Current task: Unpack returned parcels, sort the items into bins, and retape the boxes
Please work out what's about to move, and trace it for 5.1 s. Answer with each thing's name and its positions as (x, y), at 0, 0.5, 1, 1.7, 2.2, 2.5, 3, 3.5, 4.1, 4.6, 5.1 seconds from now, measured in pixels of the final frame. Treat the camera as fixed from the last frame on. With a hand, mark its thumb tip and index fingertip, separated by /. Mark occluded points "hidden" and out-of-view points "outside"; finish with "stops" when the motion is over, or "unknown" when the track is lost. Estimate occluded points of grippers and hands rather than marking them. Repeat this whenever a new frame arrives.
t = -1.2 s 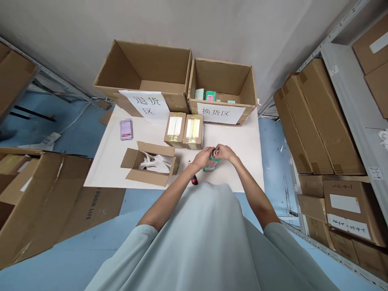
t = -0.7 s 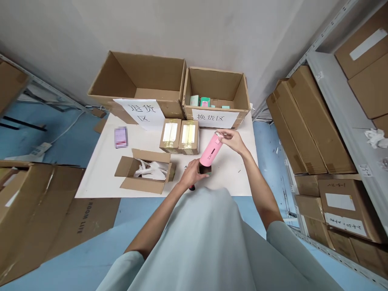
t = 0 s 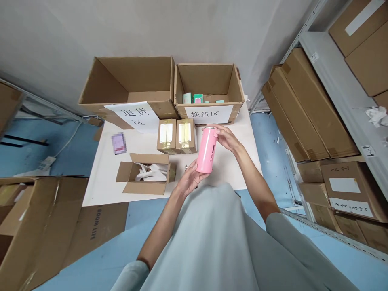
small green product box: hidden hidden hidden hidden hidden hidden (199, 171) (208, 165) stops
left hand: (199, 164)/(204, 156) (211, 166)/(202, 154) (204, 164)/(209, 160) (210, 168)/(203, 155) (205, 168)/(207, 165) (200, 165)/(203, 163) (202, 175)/(202, 166) (208, 165)/(206, 154) (210, 159)/(209, 150) stops
right hand: (213, 131)/(207, 128) (204, 132)/(207, 128) (216, 128)/(209, 129) (208, 134)/(210, 133) (216, 135)/(212, 132) (214, 139)/(210, 134) (214, 146)/(212, 136) (207, 149)/(206, 139) (208, 155)/(210, 153) (213, 153)/(211, 154) (211, 156)/(209, 157)

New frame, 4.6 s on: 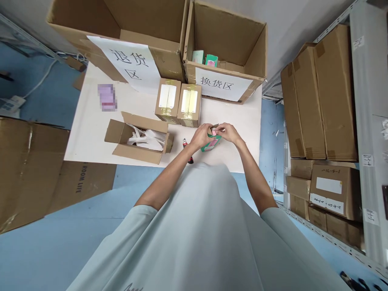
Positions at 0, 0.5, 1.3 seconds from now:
right hand: (215, 132)/(213, 132) (213, 134)/(211, 135) (219, 120)/(215, 125)

